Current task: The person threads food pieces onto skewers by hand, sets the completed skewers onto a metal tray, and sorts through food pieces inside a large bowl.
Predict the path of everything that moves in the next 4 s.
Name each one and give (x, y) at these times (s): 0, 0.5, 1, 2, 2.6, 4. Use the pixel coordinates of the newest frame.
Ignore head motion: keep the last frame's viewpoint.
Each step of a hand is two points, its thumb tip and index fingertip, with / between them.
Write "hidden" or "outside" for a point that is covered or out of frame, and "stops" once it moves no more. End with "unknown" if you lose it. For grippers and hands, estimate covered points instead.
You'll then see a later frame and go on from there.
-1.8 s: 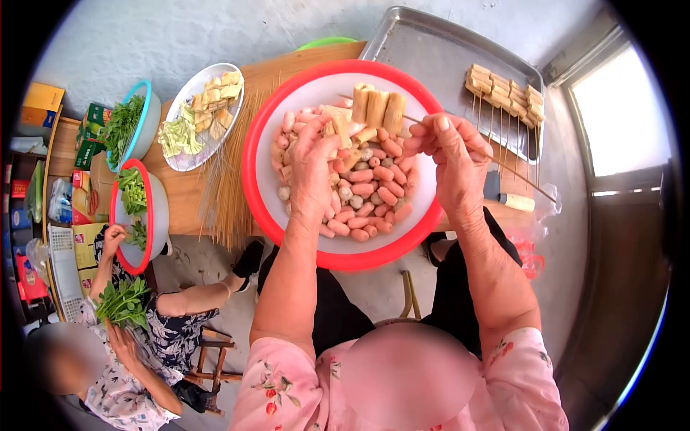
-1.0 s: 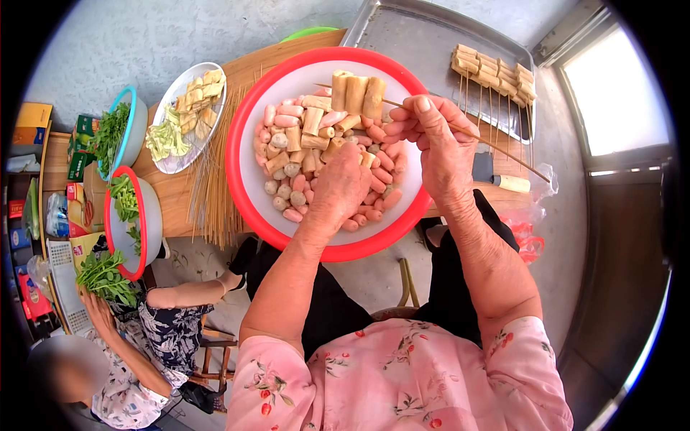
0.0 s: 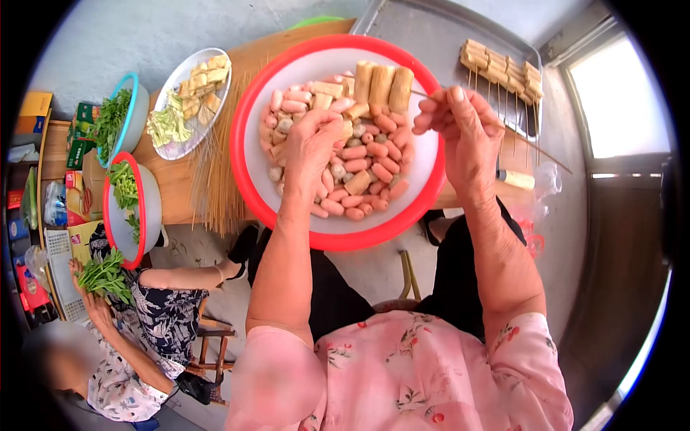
bamboo skewer with tofu rolls: (401, 89) (428, 73) (427, 73) (407, 96) (386, 107) (386, 106)
left hand: (336, 118)/(338, 119) (364, 134)/(367, 128) (373, 98)/(371, 86) (318, 105)/(310, 90) (301, 101)/(296, 92) (309, 97)/(315, 90)
right hand: (455, 90)/(434, 96) (482, 80)/(459, 83) (483, 80)/(460, 85) (466, 96)/(443, 104) (441, 103)/(422, 114) (439, 94)/(419, 100)

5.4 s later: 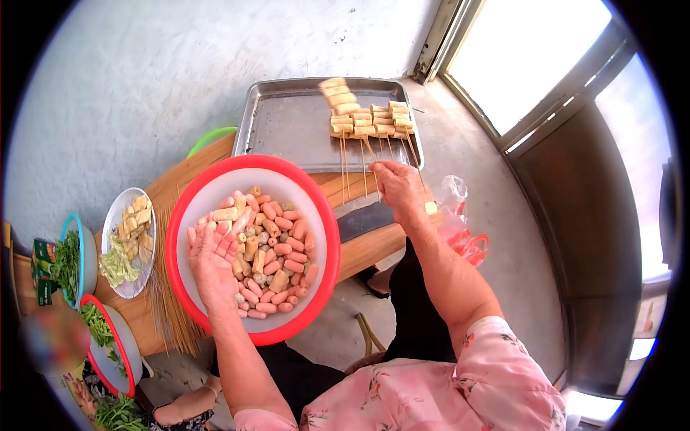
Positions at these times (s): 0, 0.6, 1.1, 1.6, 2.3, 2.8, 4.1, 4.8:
bamboo skewer with tofu rolls: (348, 110) (385, 124) stops
pale yellow tofu roll: (333, 84) (380, 106) (379, 112) (379, 112) hidden hidden hidden hidden
left hand: (203, 229)/(209, 222) (218, 229)/(218, 225) (201, 236)/(202, 226) (195, 262)/(196, 257) (241, 300)/(231, 293) (228, 328)/(215, 322) (211, 280)/(207, 274) (283, 283)/(279, 267)
right hand: (369, 169)/(364, 173) (388, 164)/(385, 168) (381, 173)/(381, 164) unknown

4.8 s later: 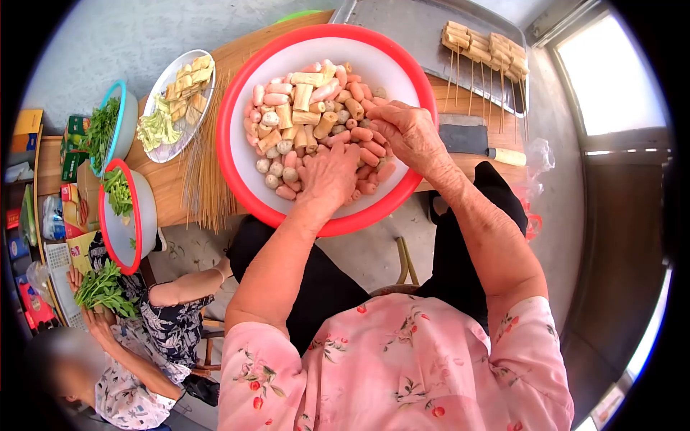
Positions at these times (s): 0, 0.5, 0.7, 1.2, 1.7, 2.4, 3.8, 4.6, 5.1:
tan tofu roll: (360, 167) (371, 166) (384, 175) (357, 180) (357, 180) (357, 180) (357, 180) (357, 180) hidden
tan tofu roll: hidden (359, 148) (396, 160) (396, 154) (396, 154) (396, 154) (396, 154) (396, 154) hidden
left hand: (351, 172)/(352, 154) (366, 163)/(367, 148) (376, 182)/(393, 154) (358, 154)/(343, 125) (359, 160)/(353, 159) (360, 107)/(364, 97) (365, 110)/(357, 91) (250, 111)/(245, 105) (204, 109)/(203, 106)
right hand: (373, 124)/(376, 117) (395, 105)/(394, 96) (389, 110)/(389, 100) (388, 112)/(386, 102) (400, 110)/(398, 101) (400, 109)/(400, 102) (407, 110)/(406, 101) (378, 119)/(375, 110) (323, 146)/(321, 137)

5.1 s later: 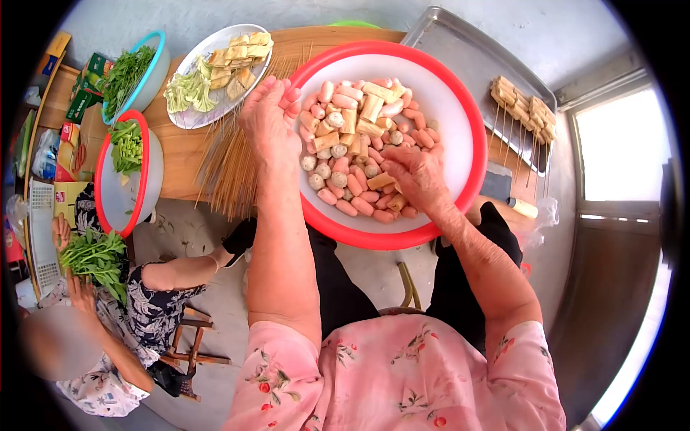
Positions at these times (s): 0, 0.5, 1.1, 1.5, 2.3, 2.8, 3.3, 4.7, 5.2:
left hand: (279, 85)/(275, 82) (290, 75)/(288, 73) (336, 84)/(340, 83) (327, 86)/(331, 86) (328, 85)/(331, 84) (335, 85)/(339, 85) (334, 84)/(336, 84) (340, 89)/(343, 87) (339, 108)/(330, 91)
right hand: (390, 163)/(390, 153) (372, 113)/(373, 117) (372, 112)/(373, 118) (373, 106)/(375, 121) (366, 143)/(383, 152) (386, 102)/(382, 104) (363, 110)/(382, 120) (371, 140)/(379, 143) (382, 122)/(384, 108)

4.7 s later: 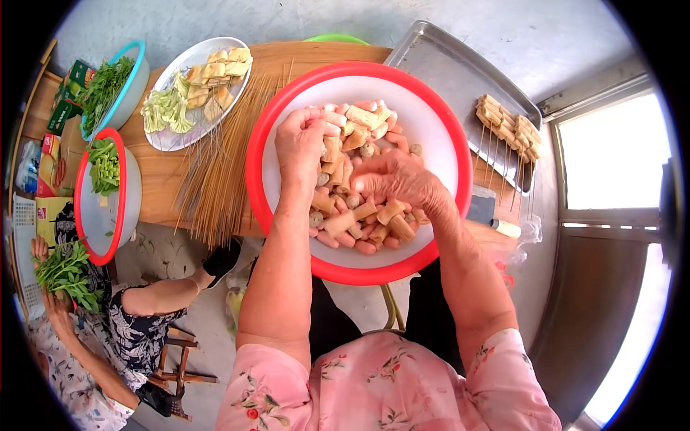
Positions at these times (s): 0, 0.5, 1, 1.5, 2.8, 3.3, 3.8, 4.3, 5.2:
left hand: (321, 117)/(324, 115) (320, 136)/(311, 117) (321, 155)/(309, 122) (322, 159)/(315, 111) (323, 144)/(310, 104) (323, 139)/(312, 101) (324, 139)/(310, 103) (318, 139)/(311, 109) (319, 147)/(316, 121)
right hand: (354, 175)/(362, 175) (364, 151)/(367, 135) (327, 167)/(344, 151) (328, 167)/(344, 150) (339, 182)/(343, 157) (340, 159)/(334, 159) (335, 155)/(338, 168) (322, 158)/(327, 173) (341, 149)/(340, 164)

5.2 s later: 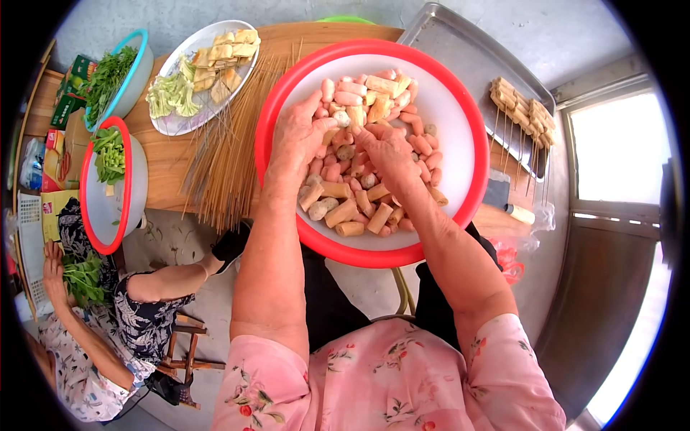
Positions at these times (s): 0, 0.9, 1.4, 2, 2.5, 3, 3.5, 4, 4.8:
left hand: (332, 125)/(328, 99) (341, 136)/(327, 98) (309, 127)/(317, 90) (319, 132)/(317, 106) (331, 132)/(316, 109) (331, 135)/(319, 108) (319, 134)/(316, 109) (329, 126)/(314, 107) (332, 125)/(311, 102)
right hand: (355, 127)/(353, 143) (354, 110)/(351, 133) (347, 139)/(355, 149) (339, 124)/(350, 126) (340, 122)/(350, 130) (354, 129)/(354, 131) (352, 141)/(346, 126) (339, 144)/(338, 126) (336, 159)/(335, 150)

